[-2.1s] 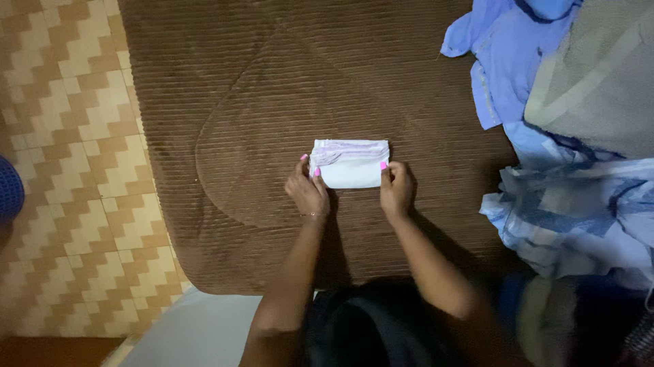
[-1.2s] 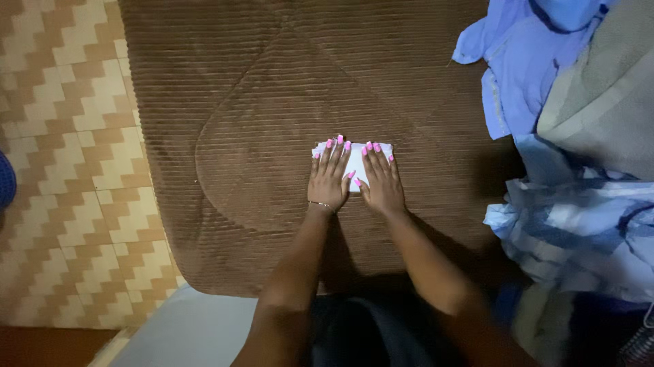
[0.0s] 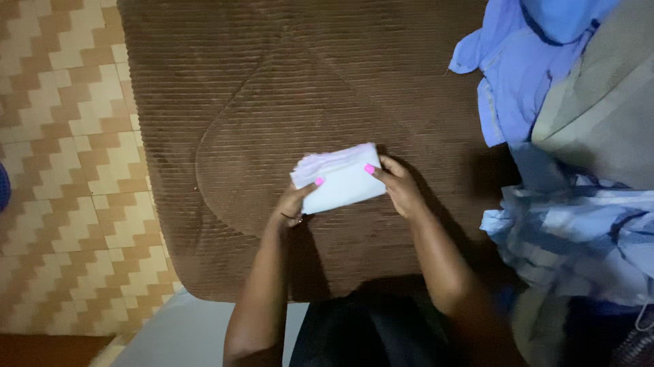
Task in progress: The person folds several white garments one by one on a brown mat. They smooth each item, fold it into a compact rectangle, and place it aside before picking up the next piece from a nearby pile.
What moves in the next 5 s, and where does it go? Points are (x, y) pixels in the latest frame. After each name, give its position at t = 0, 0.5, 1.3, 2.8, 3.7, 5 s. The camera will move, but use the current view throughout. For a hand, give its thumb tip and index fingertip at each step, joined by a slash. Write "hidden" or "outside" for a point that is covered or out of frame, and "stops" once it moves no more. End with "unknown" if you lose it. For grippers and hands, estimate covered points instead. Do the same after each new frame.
small folded white cloth with lilac edges: (338, 178) (210, 108) stops
white pillowcase with pink tint: hidden hidden hidden outside outside (406, 310)
left hand: (321, 180)/(317, 171) (206, 134)/(214, 121) (214, 138)/(192, 120) (549, 230)/(583, 185) (572, 239)/(553, 199) (393, 276)/(390, 257)
right hand: (368, 166)/(369, 157) (262, 163)/(264, 125) (210, 127)/(193, 100) outside (649, 277)/outside (490, 287)/(430, 251)

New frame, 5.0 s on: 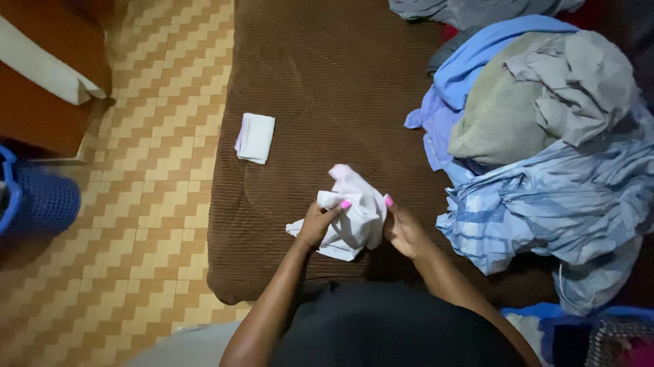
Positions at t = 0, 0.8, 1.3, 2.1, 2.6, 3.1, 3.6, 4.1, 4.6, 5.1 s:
white pillowcase with pink tint: (347, 214) (349, 197) (330, 209) (306, 219) (322, 215) (314, 233) (324, 99) (353, 175) (350, 196) (350, 196)
left hand: (345, 207)/(346, 203) (269, 165)/(281, 169) (323, 207)/(324, 203) (263, 184)/(269, 191) (306, 189)/(305, 200) (241, 266)/(253, 239) (169, 67)/(173, 72) (266, 247)/(274, 238) (281, 272)/(287, 269) (293, 266)/(293, 261)
right hand: (391, 200)/(369, 199) (458, 164)/(455, 155) (358, 218)/(351, 181) (353, 224)/(349, 207) (369, 210)/(357, 200) (445, 196)/(436, 194) (541, 24)/(545, 12) (459, 233)/(454, 228) (430, 278)/(425, 270) (420, 269)/(414, 264)

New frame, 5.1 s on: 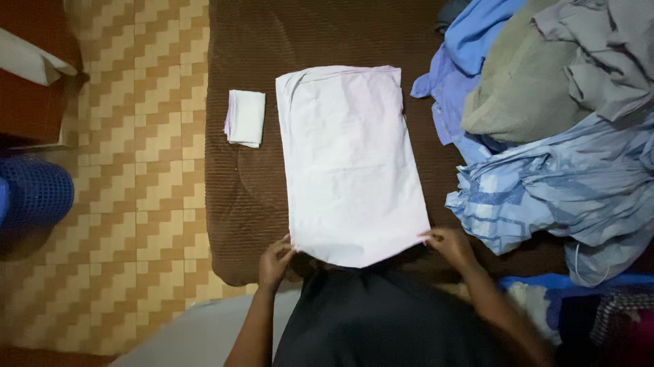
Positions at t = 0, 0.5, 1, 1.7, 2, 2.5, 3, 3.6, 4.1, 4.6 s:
white pillowcase with pink tint: (349, 166) (355, 181) (355, 171) (355, 171) (355, 171) (355, 171) (357, 160) (351, 157) (356, 157) (352, 161)
left hand: (296, 249)/(296, 244) (306, 283)/(302, 278) (349, 224)/(348, 209) (351, 175)/(345, 155) (321, 140)/(310, 123) (314, 106)/(305, 91) (310, 84)/(306, 73) (306, 84)/(293, 82) (307, 97)/(306, 91) (279, 99)/(275, 101)
right hand: (428, 242)/(421, 236) (428, 268)/(424, 265) (382, 225)/(382, 204) (353, 178)/(354, 154) (385, 130)/(396, 108) (370, 104)/(380, 81) (339, 97)/(327, 86) (362, 80)/(387, 72) (398, 77)/(399, 74) (418, 81)/(413, 93)

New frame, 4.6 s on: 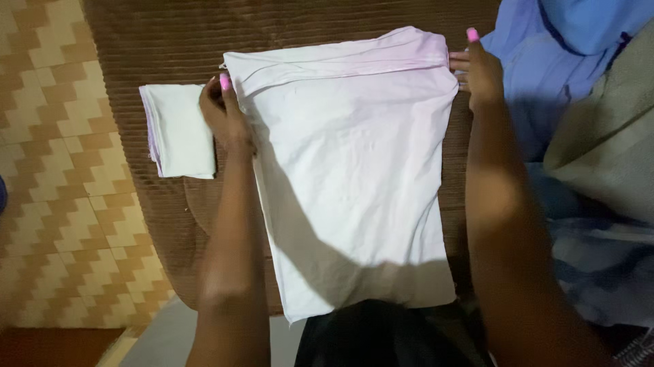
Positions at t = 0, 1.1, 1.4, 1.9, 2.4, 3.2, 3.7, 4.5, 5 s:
white pillowcase with pink tint: (349, 173) (361, 160) (361, 160) (362, 161) (370, 154) (370, 154) (370, 154) (364, 159) (368, 227)
left hand: (225, 83)/(219, 82) (317, 80)/(291, 47) (335, 165)/(315, 138) (283, 247)/(286, 255) (374, 242)/(363, 216) (345, 292)/(334, 268) (267, 167)/(241, 147) (239, 100)/(235, 94) (279, 245)/(279, 245)
right hand: (471, 40)/(457, 57) (406, 75)/(433, 32) (408, 165)/(421, 139) (456, 221)/(469, 236) (377, 239)/(390, 211) (420, 285)/(438, 257) (463, 160)/(493, 135) (466, 62)/(480, 37) (460, 234)/(454, 225)

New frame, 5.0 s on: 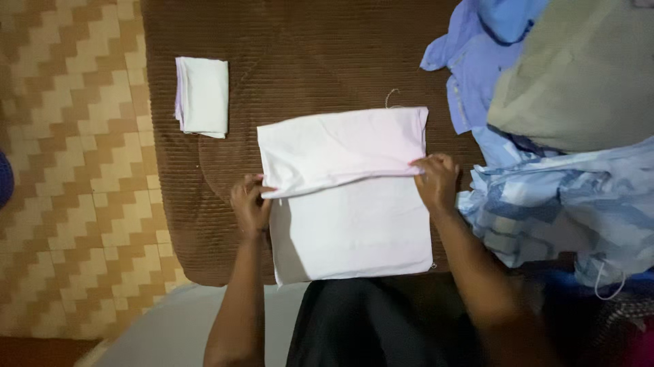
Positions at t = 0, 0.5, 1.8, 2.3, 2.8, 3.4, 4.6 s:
white pillowcase with pink tint: (347, 189) (351, 211) (346, 226) (352, 223) (348, 167) (344, 171) (344, 171)
left hand: (272, 193)/(272, 190) (279, 235)/(281, 231) (266, 242)/(256, 231) (278, 173)/(273, 181) (272, 116)/(248, 99) (300, 151)/(282, 134) (332, 200)/(316, 179)
right hand: (418, 175)/(412, 165) (423, 221)/(417, 212) (423, 217)/(435, 195) (423, 161)/(432, 165) (424, 104)/(441, 93) (378, 145)/(393, 118) (352, 206)/(353, 180)

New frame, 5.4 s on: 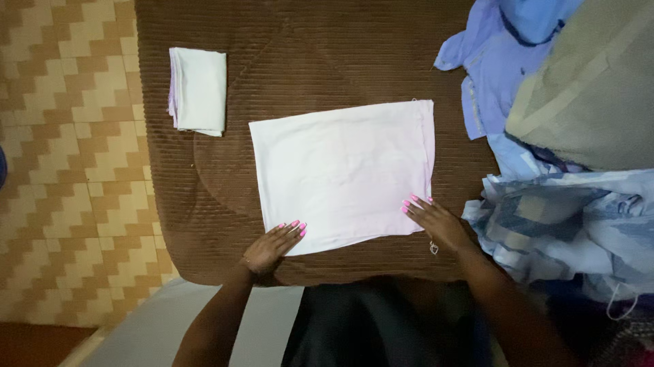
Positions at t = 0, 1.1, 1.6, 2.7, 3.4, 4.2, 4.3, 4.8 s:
white pillowcase with pink tint: (345, 176) (343, 141) (338, 144) (338, 144) (338, 144) (343, 143) (343, 143) (356, 146)
left hand: (280, 254)/(304, 231) (257, 144)/(253, 139) (317, 141)/(310, 119) (279, 138)/(263, 117) (230, 160)/(225, 151) (261, 134)/(247, 138) (258, 131)/(251, 137) (281, 123)/(294, 129)
right hand: (427, 226)/(404, 209) (419, 115)/(422, 109) (323, 149)/(317, 123) (401, 121)/(418, 97) (391, 147)/(418, 121) (264, 190)/(263, 177) (262, 194)/(266, 175) (309, 190)/(312, 180)

